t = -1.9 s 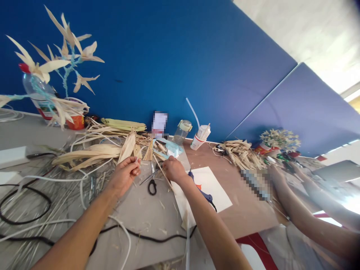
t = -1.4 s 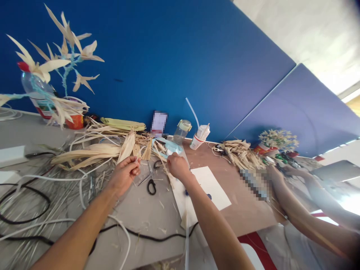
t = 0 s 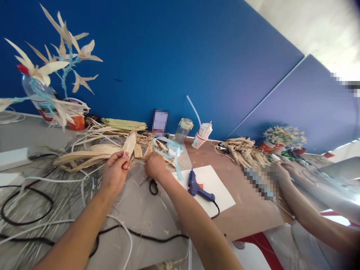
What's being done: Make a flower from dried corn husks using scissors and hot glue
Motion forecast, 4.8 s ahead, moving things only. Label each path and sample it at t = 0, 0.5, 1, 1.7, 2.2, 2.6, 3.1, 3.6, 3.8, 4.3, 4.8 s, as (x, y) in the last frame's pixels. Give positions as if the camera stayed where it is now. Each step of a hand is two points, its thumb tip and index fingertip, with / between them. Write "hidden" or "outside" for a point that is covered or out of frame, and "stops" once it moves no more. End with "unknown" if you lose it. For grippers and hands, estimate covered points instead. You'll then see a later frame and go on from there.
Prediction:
narrow pale corn husk strip: hidden (152, 159) (145, 162) (153, 164) (153, 165) (153, 165) (136, 158) hidden hidden hidden (142, 161)
left hand: (131, 157)/(127, 156) (134, 159)/(130, 157) (141, 160)/(138, 160) (152, 169)/(153, 169) (153, 170)/(152, 172) (154, 172)/(153, 174) (137, 159)/(133, 156) (137, 160)/(134, 159) (139, 161)/(136, 160) (136, 159)/(136, 158) (140, 161)/(139, 158)
right hand: (146, 164)/(147, 162) (156, 161)/(153, 163) (155, 163)/(153, 161) (155, 161)/(156, 165) (154, 163)/(155, 166) (152, 164)/(154, 168) (165, 157)/(162, 157) (157, 167)/(156, 165) (156, 168)/(155, 169) (158, 166)/(155, 167) (155, 167)/(153, 169)

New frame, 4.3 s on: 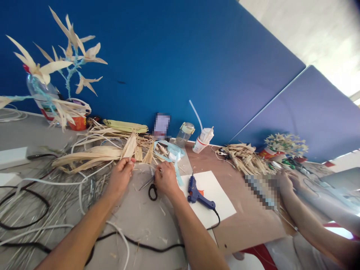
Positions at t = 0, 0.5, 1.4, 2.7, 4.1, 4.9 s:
narrow pale corn husk strip: hidden (143, 165) (146, 165) (148, 167) (157, 169) (148, 169)
left hand: (136, 162)/(136, 162) (141, 165)/(139, 162) (143, 167)/(141, 161) (148, 162)/(144, 166) (157, 169)/(155, 171) (149, 159)/(143, 164)
right hand: (159, 170)/(155, 171) (156, 172)/(153, 173) (157, 173)/(154, 175) (153, 170)/(153, 175) (156, 177)/(154, 178) (151, 176)/(149, 177)

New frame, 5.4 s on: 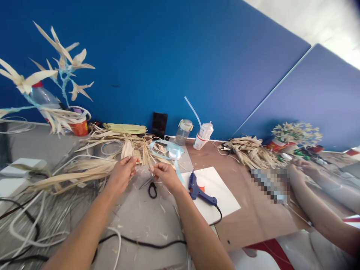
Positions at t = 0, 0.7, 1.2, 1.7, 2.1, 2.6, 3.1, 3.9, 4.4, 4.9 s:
black-handled scissors: (152, 181) (152, 181) (152, 181) (152, 181) (152, 181) (152, 178) (156, 169) stops
narrow pale corn husk strip: (147, 163) (148, 168) (149, 164) hidden hidden hidden hidden (136, 177) (141, 172) (147, 165)
left hand: (140, 156)/(139, 161) (150, 163)/(149, 166) (149, 161)/(146, 166) (137, 158)/(135, 164) (142, 159)/(138, 166) (143, 161)/(139, 168) (141, 162)/(138, 169) (143, 164)/(140, 171) (145, 165)/(143, 172) (154, 172)/(151, 179)
right hand: (150, 168)/(151, 172) (148, 168)/(150, 176) (156, 159)/(150, 167) (157, 167)/(153, 166) (161, 172)/(157, 169) (158, 171)/(154, 167) (172, 162)/(168, 156) (165, 169)/(161, 167) (166, 160)/(163, 155) (164, 161)/(162, 157)

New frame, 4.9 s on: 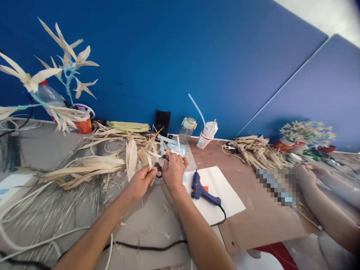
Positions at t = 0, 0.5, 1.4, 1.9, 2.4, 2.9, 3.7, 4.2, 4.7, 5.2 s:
black-handled scissors: (159, 165) (156, 163) (155, 160) (156, 160) (160, 160) (168, 154) (169, 155) (162, 159) (160, 165) (157, 168)
narrow pale corn husk strip: (150, 163) (145, 161) (143, 159) (144, 159) (149, 166) (154, 168) (149, 163) (133, 159) (114, 153) (110, 152)
left hand: (156, 170)/(154, 177) (153, 168)/(154, 171) (152, 168)/(151, 172) (148, 164)/(146, 171) (152, 166)/(148, 171) (155, 172)/(152, 173) (144, 163)/(140, 160) (139, 162)/(136, 158) (134, 160)/(132, 158) (129, 159)/(126, 156)
right hand: (167, 159)/(165, 155) (163, 160)/(161, 154) (154, 168)/(158, 153) (156, 166)/(156, 155) (155, 164)/(162, 154) (160, 161)/(167, 154) (161, 160)/(167, 154) (161, 164)/(160, 154) (158, 170)/(156, 162) (158, 174)/(154, 170)

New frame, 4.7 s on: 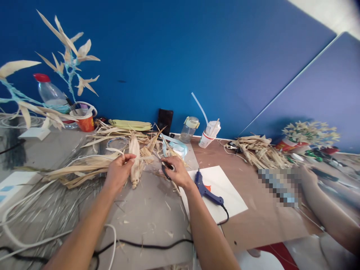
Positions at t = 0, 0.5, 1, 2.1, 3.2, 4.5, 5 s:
left hand: (138, 159)/(135, 157) (133, 157)/(129, 154) (131, 157)/(129, 154) (131, 157)/(129, 153) (128, 157)/(126, 152) (135, 157)/(132, 154) (144, 160)/(141, 158)
right hand: (162, 169)/(159, 161) (161, 173)/(157, 169) (161, 174)/(156, 171) (163, 175)/(160, 173) (160, 179)/(159, 177) (164, 170)/(163, 159) (160, 172)/(159, 158)

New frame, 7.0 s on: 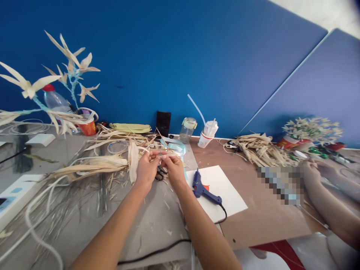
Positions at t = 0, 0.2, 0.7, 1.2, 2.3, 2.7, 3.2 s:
narrow pale corn husk strip: (152, 152) (152, 154) (153, 159) (155, 157) (161, 158) (155, 160) (147, 152)
left hand: (164, 155)/(158, 153) (164, 158)/(159, 156) (155, 164)/(157, 159) (152, 161)/(156, 161) (164, 160)/(164, 161) (159, 165)/(156, 164) (152, 161)/(149, 154)

